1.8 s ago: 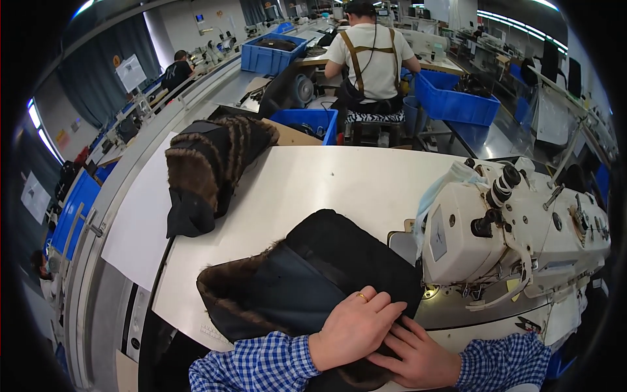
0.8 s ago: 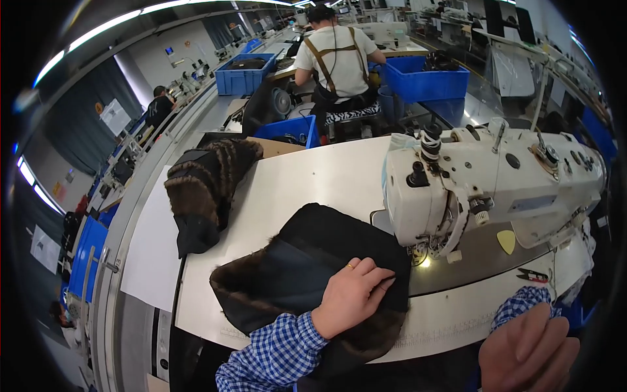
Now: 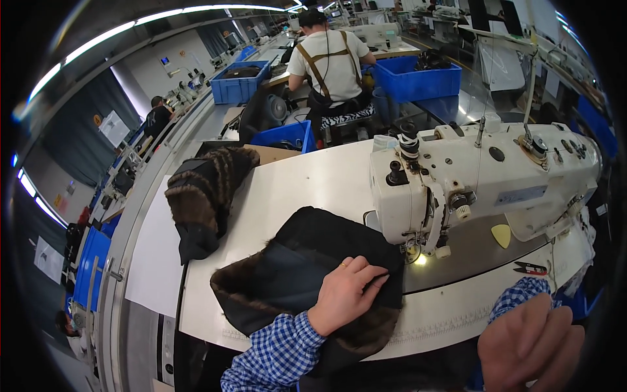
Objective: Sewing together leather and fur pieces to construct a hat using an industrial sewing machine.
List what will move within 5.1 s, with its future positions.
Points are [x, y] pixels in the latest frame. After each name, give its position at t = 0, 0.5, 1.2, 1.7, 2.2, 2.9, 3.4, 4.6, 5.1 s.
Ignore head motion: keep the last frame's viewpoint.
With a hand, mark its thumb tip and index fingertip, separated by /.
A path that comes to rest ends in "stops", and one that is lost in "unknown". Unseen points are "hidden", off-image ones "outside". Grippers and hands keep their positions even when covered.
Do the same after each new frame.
left hand: [386, 279]/[385, 272] [380, 276]/[382, 268] [389, 280]/[389, 273] [401, 293]/[401, 280] stops

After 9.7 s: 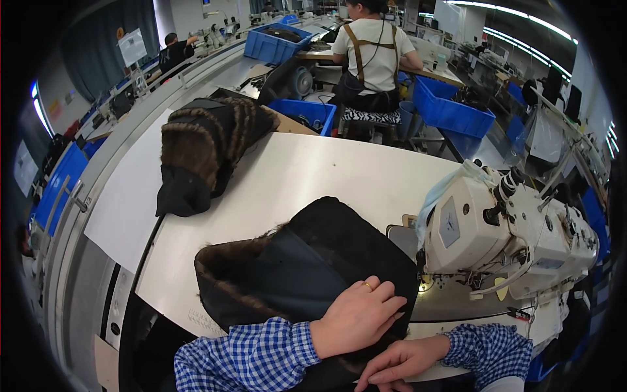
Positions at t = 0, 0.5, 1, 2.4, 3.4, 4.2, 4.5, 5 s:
left hand: [399, 317]/[404, 302] [394, 317]/[399, 302] [391, 313]/[398, 298] [383, 309]/[394, 293] [383, 308]/[394, 293] unknown
right hand: [373, 379]/[357, 391] [363, 378]/[349, 391] [359, 378]/[345, 391] [352, 376]/[335, 387] [354, 378]/[339, 390] [356, 378]/[339, 390] [356, 379]/[339, 391] [349, 377]/[328, 384]

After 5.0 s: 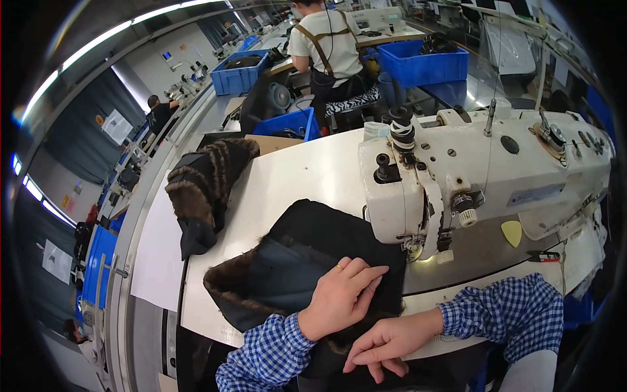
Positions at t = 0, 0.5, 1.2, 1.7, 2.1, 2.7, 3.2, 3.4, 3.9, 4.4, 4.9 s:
black leather hat piece with brown fur trim and blue-grey lining: [306, 274] [304, 275] [309, 276] [314, 278] [321, 281] [318, 279] [321, 277] [320, 277] [318, 282] [321, 283] [328, 298]
left hand: [376, 282]/[387, 269] [374, 276]/[382, 261] [370, 274]/[383, 257] [376, 281]/[373, 273] [383, 279]/[388, 262] [378, 280]/[389, 264] [379, 280]/[389, 262] [378, 279]/[387, 260] [383, 276]/[389, 259] [316, 338]/[336, 304] [354, 331]/[363, 312]
right hand: [359, 362]/[346, 371] [360, 354]/[346, 362] [397, 330]/[380, 319] [392, 334]/[383, 318] [397, 338]/[387, 320] [395, 342]/[388, 322] [396, 338]/[390, 321] [393, 337]/[388, 322] [397, 338]/[392, 320] [395, 338]/[386, 316] [388, 353]/[382, 333]

